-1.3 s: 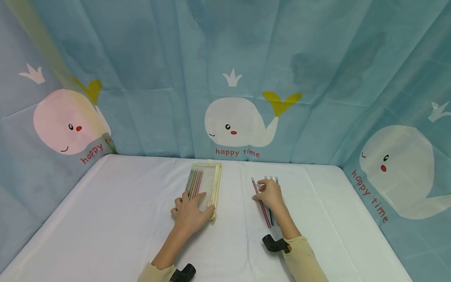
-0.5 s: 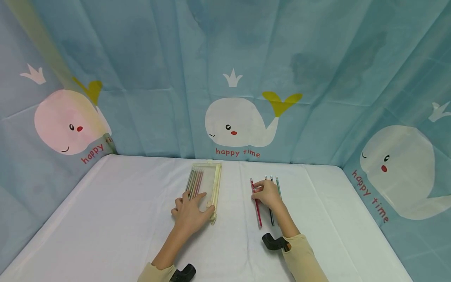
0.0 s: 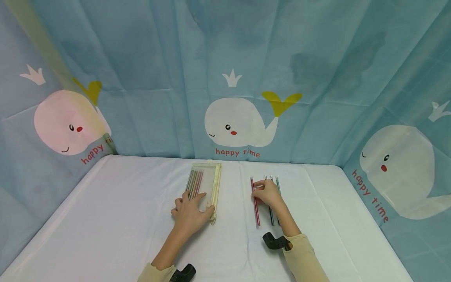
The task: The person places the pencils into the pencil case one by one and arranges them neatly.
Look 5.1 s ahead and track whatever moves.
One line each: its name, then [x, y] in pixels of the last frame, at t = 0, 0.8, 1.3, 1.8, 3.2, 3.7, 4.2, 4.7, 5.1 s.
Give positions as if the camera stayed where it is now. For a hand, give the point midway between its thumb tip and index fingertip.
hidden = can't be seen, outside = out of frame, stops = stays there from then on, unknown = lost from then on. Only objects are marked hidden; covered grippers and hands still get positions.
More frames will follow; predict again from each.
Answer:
red striped pencil: [255, 202] [253, 198] [251, 197] [247, 197] [227, 195] [222, 195] [219, 194] [216, 194] [215, 195]
right hand: [250, 190] [247, 185] [246, 184] [241, 185] [219, 184] [215, 183] [213, 181] [210, 180] [209, 180]

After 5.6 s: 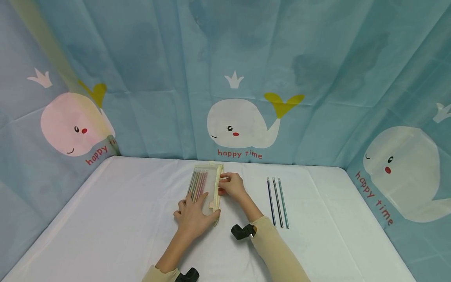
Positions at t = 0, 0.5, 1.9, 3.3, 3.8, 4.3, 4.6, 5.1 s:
right hand: [213, 181] [220, 182] [258, 181] [261, 191] stops

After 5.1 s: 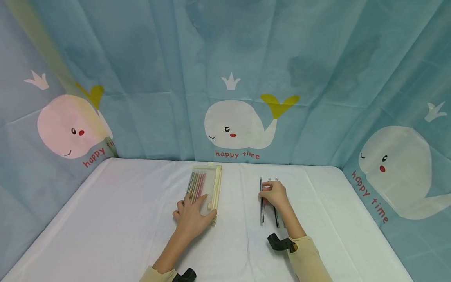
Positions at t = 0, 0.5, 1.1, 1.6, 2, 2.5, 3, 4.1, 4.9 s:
dark blue striped pencil: [261, 201] [261, 198] [258, 196] [253, 196] [247, 194] [239, 194] [233, 193] [220, 194] [216, 195]
right hand: [258, 191] [257, 188] [253, 184] [248, 185] [242, 183] [233, 183] [227, 183] [215, 182] [210, 182]

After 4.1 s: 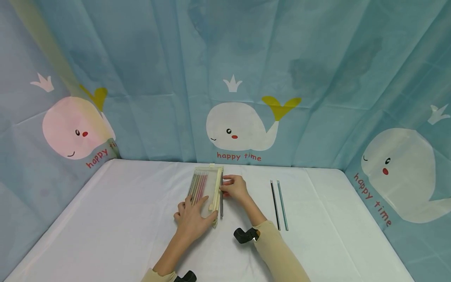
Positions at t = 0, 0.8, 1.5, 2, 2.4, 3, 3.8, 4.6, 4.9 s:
right hand: [216, 184] [211, 184] [215, 186] [224, 186] [232, 187] [241, 186] [255, 184] [267, 184] [267, 186]

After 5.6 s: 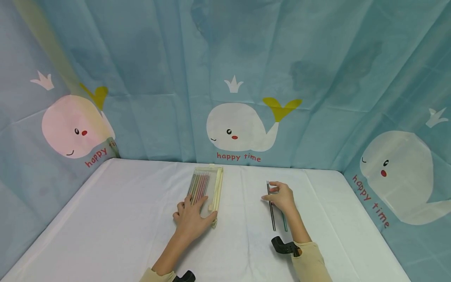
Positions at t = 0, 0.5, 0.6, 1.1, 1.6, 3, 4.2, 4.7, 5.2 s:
black striped pencil: [271, 206] [267, 206] [267, 206] [267, 206] [267, 205] [258, 202] [247, 201] [241, 200] [234, 198]
right hand: [263, 192] [261, 196] [261, 196] [262, 196] [261, 196] [252, 192] [241, 190] [235, 189] [228, 188]

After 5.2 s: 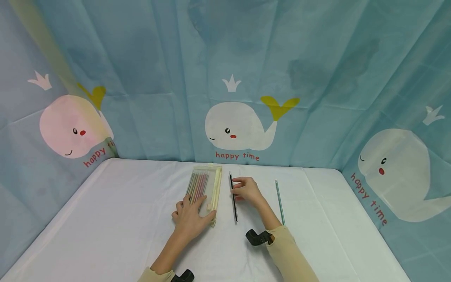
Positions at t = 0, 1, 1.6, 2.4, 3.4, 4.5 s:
black striped pencil: [233, 197] [220, 197] [216, 197] [205, 196] stops
right hand: [227, 187] [214, 186] [211, 184] [210, 184] [231, 183] [252, 182]

